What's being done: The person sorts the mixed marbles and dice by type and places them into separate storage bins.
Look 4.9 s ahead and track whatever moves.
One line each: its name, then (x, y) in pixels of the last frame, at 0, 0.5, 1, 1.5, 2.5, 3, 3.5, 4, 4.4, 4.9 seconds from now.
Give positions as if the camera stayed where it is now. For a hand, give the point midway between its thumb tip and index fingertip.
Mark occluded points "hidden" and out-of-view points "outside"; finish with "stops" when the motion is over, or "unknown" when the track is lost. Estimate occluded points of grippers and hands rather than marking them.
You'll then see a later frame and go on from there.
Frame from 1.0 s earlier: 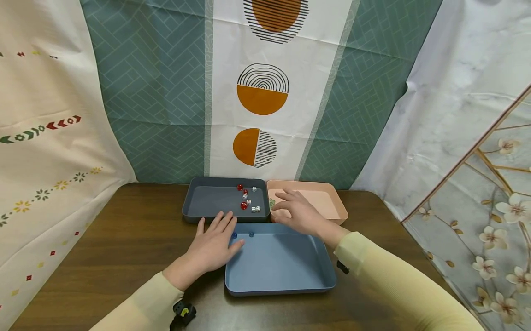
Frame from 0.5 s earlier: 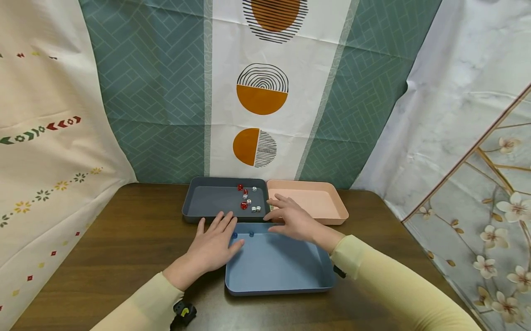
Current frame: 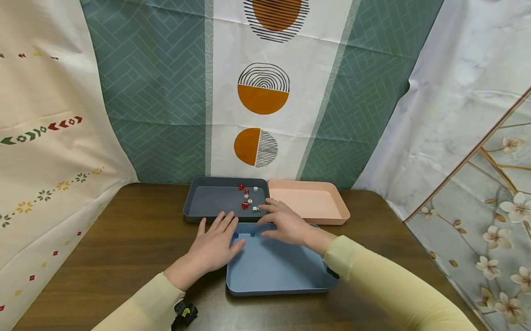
pale green glass marble: (252, 234) (252, 234) (252, 234) (257, 237) (263, 231) (272, 222) (281, 211) (285, 204) (286, 201) (286, 200)
right hand: (257, 232) (252, 236) (253, 238) (256, 240) (261, 233) (269, 224) (279, 212) (284, 207) stops

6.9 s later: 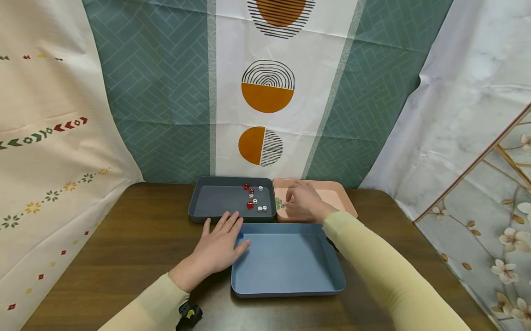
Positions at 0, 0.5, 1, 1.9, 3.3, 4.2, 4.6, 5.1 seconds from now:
right hand: (286, 205) (287, 204) (281, 209) (259, 225) (240, 237) stops

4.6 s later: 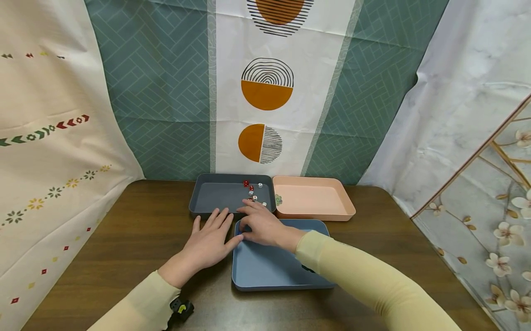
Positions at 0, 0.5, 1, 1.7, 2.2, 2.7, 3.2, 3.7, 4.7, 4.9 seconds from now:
blue glass marble: (242, 232) (244, 232) (256, 224) (278, 206) (290, 194) (294, 192) (293, 193) (291, 196) (288, 201) (286, 201)
right hand: (238, 235) (242, 234) (254, 226) (277, 208) (289, 197) (293, 194) (293, 195) (289, 197) (287, 202) (288, 202)

